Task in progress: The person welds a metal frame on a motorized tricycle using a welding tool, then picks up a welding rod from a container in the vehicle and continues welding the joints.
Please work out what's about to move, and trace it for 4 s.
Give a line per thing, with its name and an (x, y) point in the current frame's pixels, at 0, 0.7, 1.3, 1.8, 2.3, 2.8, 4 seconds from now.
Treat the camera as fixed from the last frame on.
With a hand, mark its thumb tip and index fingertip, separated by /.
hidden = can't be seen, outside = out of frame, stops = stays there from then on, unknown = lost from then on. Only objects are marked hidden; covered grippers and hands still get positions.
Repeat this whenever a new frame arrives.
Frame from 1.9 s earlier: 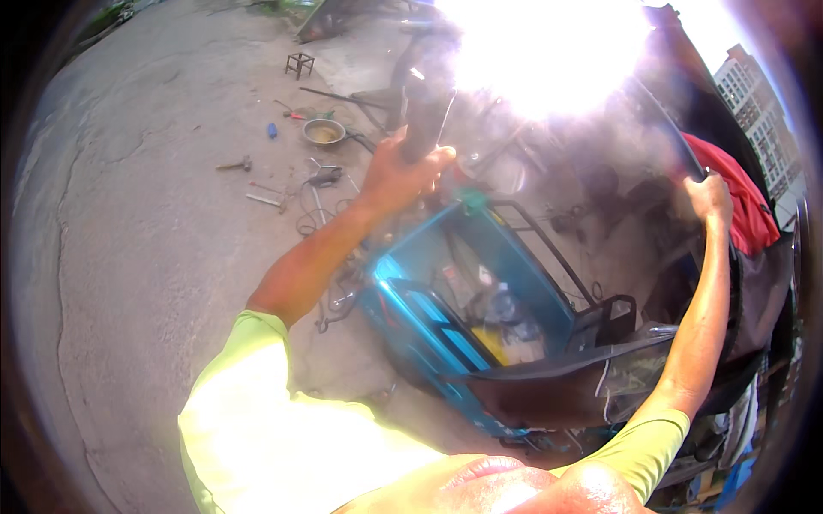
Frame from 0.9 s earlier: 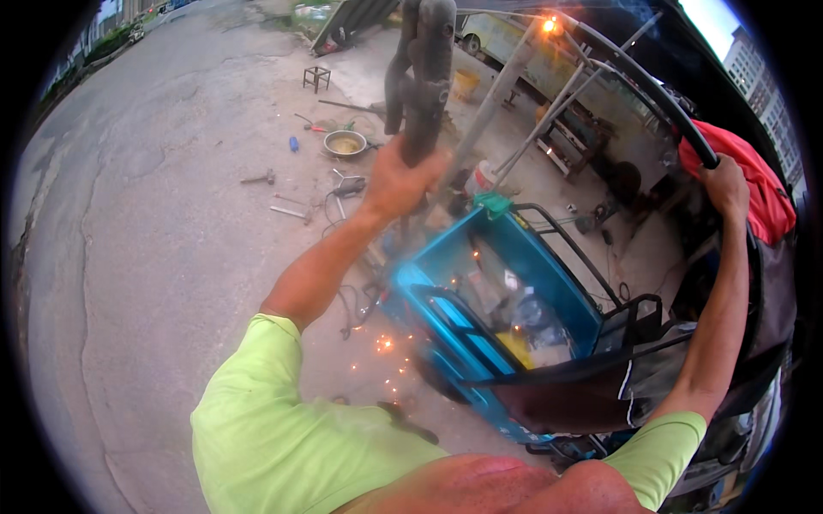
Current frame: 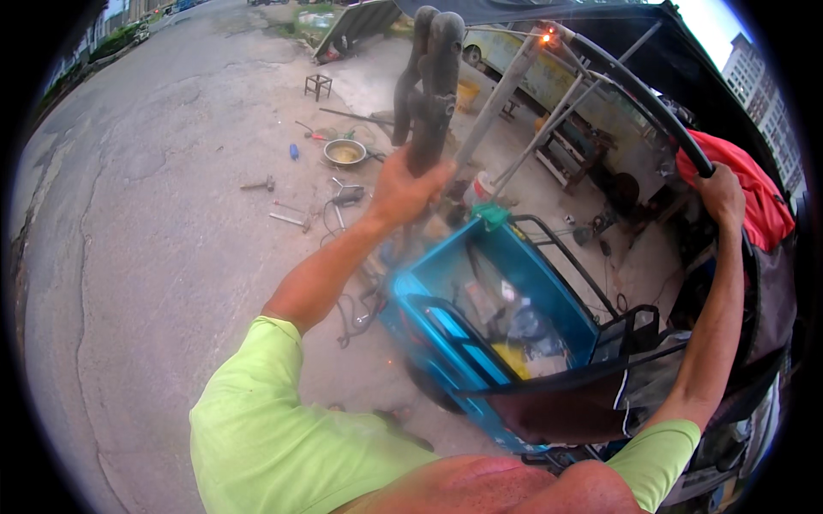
black welding electrode holder: (433, 109) (450, 106) (429, 115) (427, 121) (432, 113) (438, 111) (418, 124)
left hand: (452, 167)/(443, 168) (463, 171)/(450, 148) (448, 177)/(437, 171) stops

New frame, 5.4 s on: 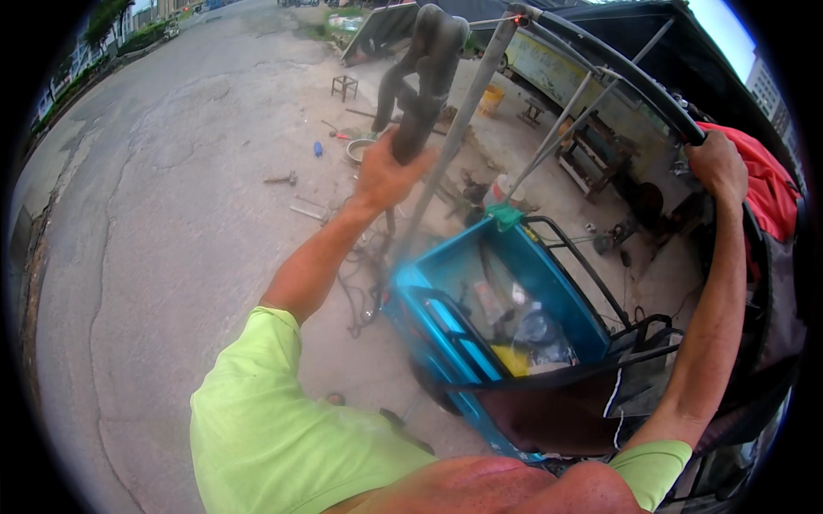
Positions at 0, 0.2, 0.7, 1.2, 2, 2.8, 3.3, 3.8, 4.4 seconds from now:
black welding electrode holder: (423, 103) (425, 102) (425, 104) (429, 105) (381, 106) (379, 113) (395, 99) (405, 100) (409, 101)
left hand: (433, 154)/(418, 138) (436, 155)/(420, 138) (436, 154)/(422, 139) (437, 155)/(422, 139) (401, 127)/(409, 140) (387, 122)/(407, 141) (426, 146)/(421, 149) (435, 148)/(424, 147) (438, 147)/(427, 148)

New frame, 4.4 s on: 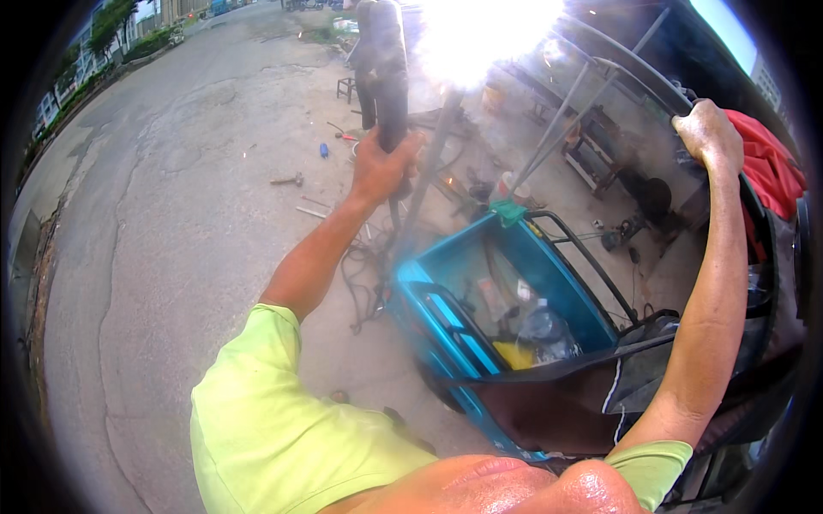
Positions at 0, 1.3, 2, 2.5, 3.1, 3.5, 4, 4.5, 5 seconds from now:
black welding electrode holder: (390, 93) (396, 97) (404, 90) (381, 87) (367, 99) (385, 98) (404, 89) stops
left hand: (419, 135)/(410, 137) (419, 142)/(412, 143) (429, 132)/(423, 132) (410, 122)/(407, 128) (406, 132)/(403, 136) (416, 141)/(408, 140) (430, 137)/(422, 140) stops

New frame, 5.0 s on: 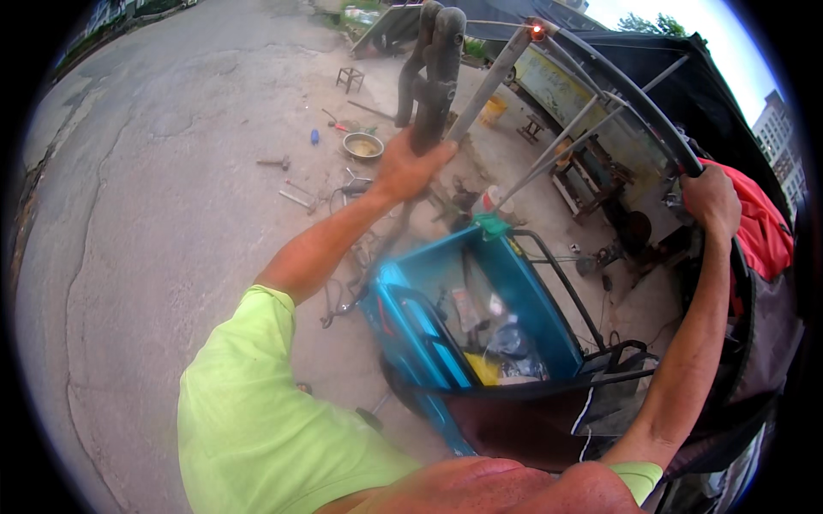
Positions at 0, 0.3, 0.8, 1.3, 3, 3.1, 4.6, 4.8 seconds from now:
black welding electrode holder: (435, 95) (433, 94) (430, 91) (408, 92) (433, 98) (433, 97) (425, 98) (424, 97)

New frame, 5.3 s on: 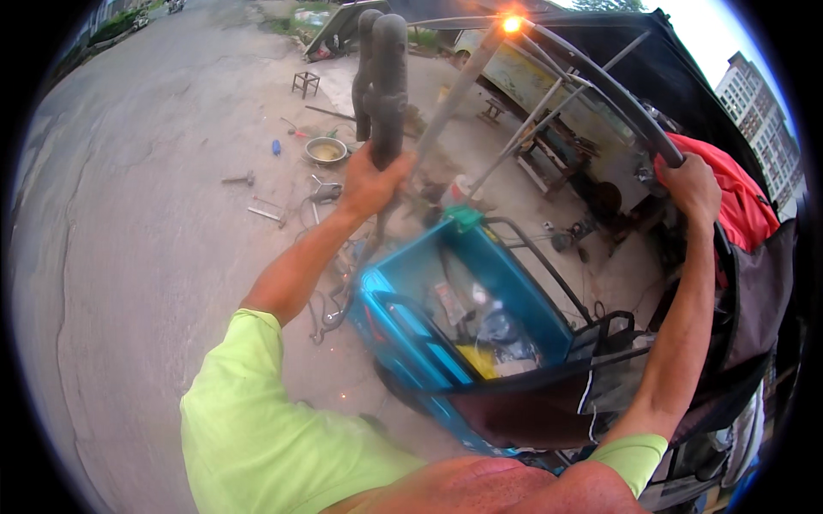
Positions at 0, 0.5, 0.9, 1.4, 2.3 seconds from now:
black welding electrode holder: (386, 108) (403, 106) (407, 105) (377, 122) (364, 297)
left hand: (411, 157)/(404, 155) (421, 157)/(414, 154) (426, 155)/(418, 152) (401, 174)/(394, 173) (381, 331)/(372, 324)
right hand: (668, 165)/(679, 165) (670, 163)/(681, 162) (671, 164)/(681, 161) (671, 163)/(681, 162) (370, 367)/(377, 330)

